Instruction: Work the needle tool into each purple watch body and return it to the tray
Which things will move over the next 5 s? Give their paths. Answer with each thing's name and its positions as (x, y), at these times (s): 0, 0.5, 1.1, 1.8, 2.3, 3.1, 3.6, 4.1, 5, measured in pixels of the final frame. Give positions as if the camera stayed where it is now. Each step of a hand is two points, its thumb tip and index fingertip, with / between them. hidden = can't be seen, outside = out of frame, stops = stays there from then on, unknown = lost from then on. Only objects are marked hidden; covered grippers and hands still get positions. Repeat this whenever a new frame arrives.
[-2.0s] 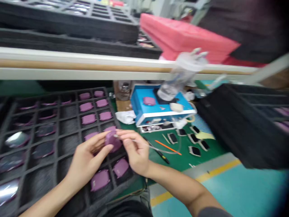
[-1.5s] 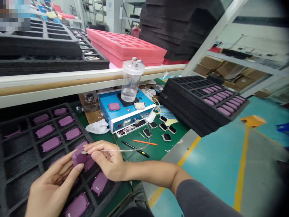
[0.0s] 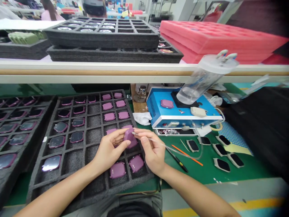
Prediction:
purple watch body: (129, 135) (129, 135) (129, 135) (102, 181) (99, 181) stops
purple watch body: (92, 99) (92, 99) (92, 99) (92, 99) (99, 109) (119, 135) (125, 136) stops
left hand: (133, 141)/(132, 129) (134, 141)/(132, 130) (134, 141)/(133, 130) (95, 181)/(104, 168) (99, 105)/(98, 98) (126, 137)/(124, 128) (129, 140)/(123, 134) stops
right hand: (143, 137)/(137, 137) (143, 137)/(138, 137) (143, 137)/(137, 137) (144, 142)/(140, 142) (143, 143)/(139, 143) (144, 142)/(139, 140) (143, 141)/(139, 140) (143, 141)/(139, 140) (142, 138)/(137, 138)

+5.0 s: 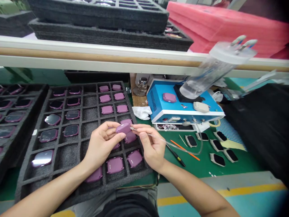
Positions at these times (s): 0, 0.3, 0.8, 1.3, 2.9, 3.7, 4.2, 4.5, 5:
needle tool with clear tube: (137, 130) (137, 130) (137, 131) (137, 131) (136, 138) (135, 133) stops
purple watch body: (124, 129) (124, 129) (124, 129) (123, 130) (87, 152) stops
purple watch body: (71, 130) (71, 130) (71, 130) (71, 130) (70, 127) (127, 132) (127, 132) (127, 133) (126, 130)
left hand: (128, 134)/(121, 128) (129, 134)/(121, 128) (129, 135)/(121, 128) (128, 135)/(120, 128) (73, 131)/(74, 127) (131, 136)/(129, 128) (130, 138)/(129, 128) (130, 138)/(129, 129) (130, 137)/(127, 127)
right hand: (142, 133)/(136, 133) (142, 133)/(135, 132) (141, 133)/(135, 133) (141, 133)/(135, 133) (141, 139)/(138, 140) (140, 137)/(135, 136) (140, 137)/(135, 136) (140, 137)/(135, 136) (139, 134)/(134, 134)

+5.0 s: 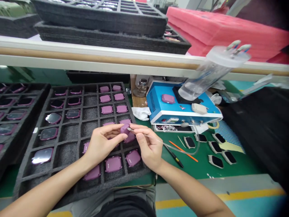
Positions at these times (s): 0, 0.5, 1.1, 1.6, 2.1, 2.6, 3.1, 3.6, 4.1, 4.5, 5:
purple watch body: (125, 130) (125, 129) (125, 129) (125, 130) (124, 130) (125, 129) (90, 131) stops
purple watch body: (74, 101) (74, 101) (74, 101) (74, 101) (74, 101) (74, 101) (81, 102) (88, 103) (121, 127) (123, 127) (123, 128)
left hand: (129, 137)/(126, 126) (129, 136)/(126, 126) (129, 137)/(126, 126) (129, 137)/(125, 127) (129, 136)/(125, 127) (123, 133)/(123, 124) (82, 118)/(89, 114) (88, 108)/(92, 105) (125, 130)/(123, 120) (127, 132)/(124, 121) (127, 133)/(126, 121)
right hand: (138, 134)/(132, 133) (137, 134)/(132, 133) (137, 134)/(132, 133) (137, 134)/(131, 134) (137, 134)/(131, 133) (139, 136)/(133, 136) (139, 139)/(134, 139) (139, 139)/(134, 139) (142, 137)/(137, 136) stops

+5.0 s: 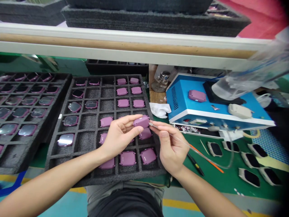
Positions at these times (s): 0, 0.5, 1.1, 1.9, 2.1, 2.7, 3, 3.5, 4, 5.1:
purple watch body: (141, 122) (142, 122) (141, 122) (144, 121) (143, 120) (143, 121) (142, 121) (142, 121) (125, 111) (106, 103)
purple watch body: (91, 104) (91, 104) (91, 104) (91, 104) (91, 104) (91, 104) (91, 104) (91, 104) (91, 104) (142, 122)
left hand: (146, 128)/(144, 115) (147, 130)/(145, 116) (147, 129)/(145, 116) (149, 128)/(144, 115) (149, 128)/(144, 115) (149, 129)/(144, 115) (148, 129)/(143, 116) (147, 128)/(143, 115) (123, 114)/(125, 104) (144, 125)/(143, 115)

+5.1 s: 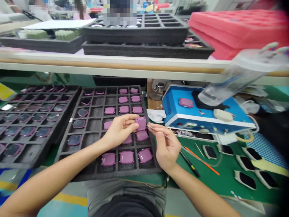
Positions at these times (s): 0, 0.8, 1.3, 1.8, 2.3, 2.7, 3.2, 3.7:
left hand: (142, 126)/(142, 118) (145, 131)/(146, 123) (144, 131)/(147, 123) (144, 130)/(145, 122) stops

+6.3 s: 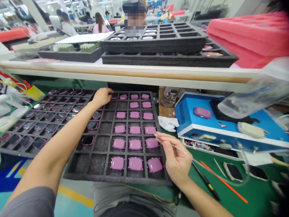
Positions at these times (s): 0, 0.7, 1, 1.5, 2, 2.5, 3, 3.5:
purple watch body: (112, 96) (136, 128) (150, 132) (151, 131) (149, 132) (147, 136) (145, 134) (149, 134)
left hand: (111, 97)/(114, 94) (136, 120)/(140, 118) (151, 136)/(153, 129) (153, 138)/(157, 131) (152, 138)/(157, 131) (152, 140)/(160, 136) (152, 140)/(158, 133) (153, 140)/(156, 131)

